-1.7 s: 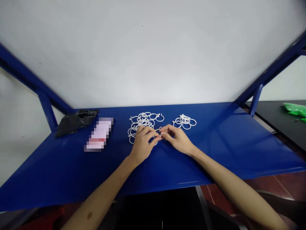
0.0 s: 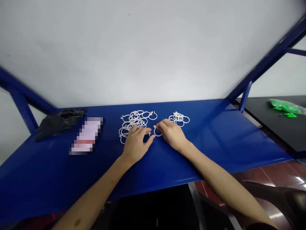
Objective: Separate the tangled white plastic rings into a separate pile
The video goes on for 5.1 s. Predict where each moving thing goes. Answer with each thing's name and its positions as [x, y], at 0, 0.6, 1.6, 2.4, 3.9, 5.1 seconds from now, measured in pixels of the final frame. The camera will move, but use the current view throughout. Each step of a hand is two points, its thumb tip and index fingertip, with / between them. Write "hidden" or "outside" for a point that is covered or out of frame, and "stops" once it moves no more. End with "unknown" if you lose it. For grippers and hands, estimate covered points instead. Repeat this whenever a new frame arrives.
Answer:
white plastic ring: [158, 131] [176, 117] hidden hidden hidden hidden
white plastic ring: [153, 116] [153, 116] [153, 116] [153, 116] [156, 124] [158, 128]
left hand: [152, 135]/[152, 132] [146, 135]/[149, 131] [147, 130]/[146, 128] [147, 134]/[148, 137] [155, 130]/[157, 130] [152, 129]/[155, 127]
right hand: [159, 128]/[157, 131] [173, 115]/[171, 110] [153, 134]/[153, 129] [154, 137]/[152, 142] [161, 125]/[161, 123] [159, 127]/[155, 129]

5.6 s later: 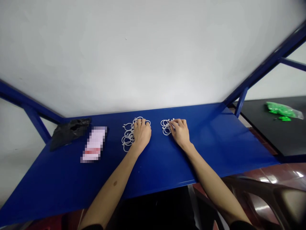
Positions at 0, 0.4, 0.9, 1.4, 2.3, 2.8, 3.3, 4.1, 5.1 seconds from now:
white plastic ring: [147, 124] [155, 131] [152, 138] [151, 140] [173, 119] hidden hidden hidden hidden
white plastic ring: hidden hidden hidden hidden [141, 134] [142, 135] [146, 136] [151, 134] [150, 138]
left hand: [150, 127]/[149, 126] [154, 134]/[155, 134] [151, 136]/[151, 134] [151, 138]/[155, 135] [139, 131]/[142, 130] [136, 134]/[141, 132] [140, 134]/[145, 130] [145, 137]/[145, 128] [149, 137]/[150, 137]
right hand: [170, 124]/[169, 122] [160, 135]/[158, 128] [157, 138]/[154, 135] [155, 141]/[152, 142] [174, 114]/[174, 114] [145, 139]/[144, 137] [151, 139]/[148, 138] [156, 138]/[152, 136] [154, 139]/[151, 138]

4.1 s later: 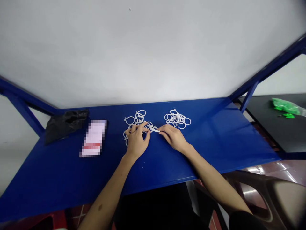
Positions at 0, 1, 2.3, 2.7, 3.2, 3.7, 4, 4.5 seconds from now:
white plastic ring: [155, 130] [155, 134] [183, 121] hidden hidden hidden hidden hidden
white plastic ring: hidden [149, 126] [152, 129] [156, 128] [158, 133] [155, 134] [156, 136] [184, 122]
left hand: [148, 131]/[148, 123] [152, 132]/[153, 132] [152, 133]/[152, 133] [155, 134]/[156, 134] [153, 132]/[153, 128] [151, 131]/[153, 129] [153, 133]/[155, 129] [151, 132]/[150, 127]
right hand: [160, 133]/[156, 132] [159, 134]/[155, 133] [180, 119]/[178, 117] [163, 131]/[161, 127] [162, 132]/[160, 129] [159, 135]/[156, 134] [159, 136]/[155, 135] [182, 120]/[180, 120]

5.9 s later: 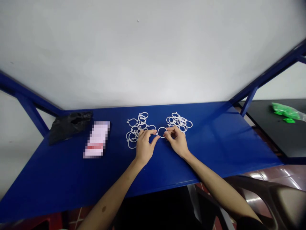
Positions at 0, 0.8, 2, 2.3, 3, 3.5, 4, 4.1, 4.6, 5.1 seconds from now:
white plastic ring: [162, 132] [161, 137] [166, 134] [189, 124] hidden hidden hidden hidden hidden hidden
white plastic ring: [152, 129] [152, 129] [152, 129] [152, 130] [163, 132] [162, 138] [160, 140] [160, 141] [180, 126] hidden
left hand: [158, 136]/[157, 131] [156, 134]/[157, 133] [158, 135]/[159, 130] [154, 135]/[155, 132] [159, 137]/[162, 136] [158, 135]/[159, 133] [156, 138]/[160, 138] [157, 138]/[161, 138] [146, 130]/[145, 124] [143, 129]/[141, 122]
right hand: [165, 132]/[166, 130] [164, 135]/[163, 134] [169, 132]/[166, 134] [192, 122]/[191, 120] [176, 128]/[175, 123] [166, 136]/[163, 135] [164, 143]/[158, 143] [164, 142]/[158, 143] [176, 124]/[174, 122] [177, 121]/[177, 116]

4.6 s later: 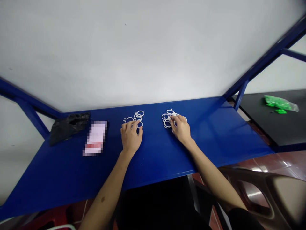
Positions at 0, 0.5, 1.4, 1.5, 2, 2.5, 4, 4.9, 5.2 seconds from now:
white plastic ring: hidden hidden hidden hidden [140, 125] [143, 122] [153, 132] [175, 119] hidden
left hand: [142, 127]/[141, 122] [139, 127]/[137, 120] [138, 127]/[137, 126] [138, 127]/[137, 126] [140, 125]/[139, 125] [143, 125]/[143, 126] [151, 130]/[151, 127] [146, 129]/[143, 122] [142, 129]/[142, 127]
right hand: [170, 120]/[168, 119] [171, 117]/[171, 112] [168, 120]/[167, 117] [167, 120]/[167, 117] [166, 121]/[166, 117] [164, 123]/[162, 120] [156, 132]/[155, 133] [173, 118]/[171, 115] [173, 117]/[173, 112]

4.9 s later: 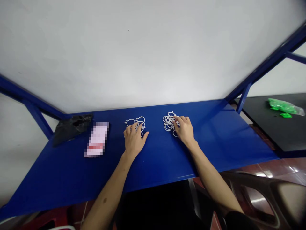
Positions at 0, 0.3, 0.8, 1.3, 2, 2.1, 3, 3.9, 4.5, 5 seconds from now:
white plastic ring: hidden [140, 127] [146, 128] [150, 136] [150, 138] [150, 139] [154, 134] [155, 134] [155, 134] [153, 137]
left hand: [147, 132]/[144, 124] [143, 131]/[143, 129] [149, 131]/[148, 130] [150, 131]/[151, 132] [150, 131]/[153, 134] [151, 132]/[154, 135] [144, 129]/[148, 130] [151, 133]/[153, 130] [152, 133]/[153, 132] [149, 134]/[152, 136]
right hand: [174, 121]/[172, 118] [174, 120]/[174, 115] [164, 128]/[162, 120] [155, 138]/[152, 134] [150, 146]/[150, 141] [149, 147]/[150, 141] [159, 134]/[160, 135] [159, 133]/[156, 129] [158, 133]/[158, 133] [157, 137]/[153, 138]

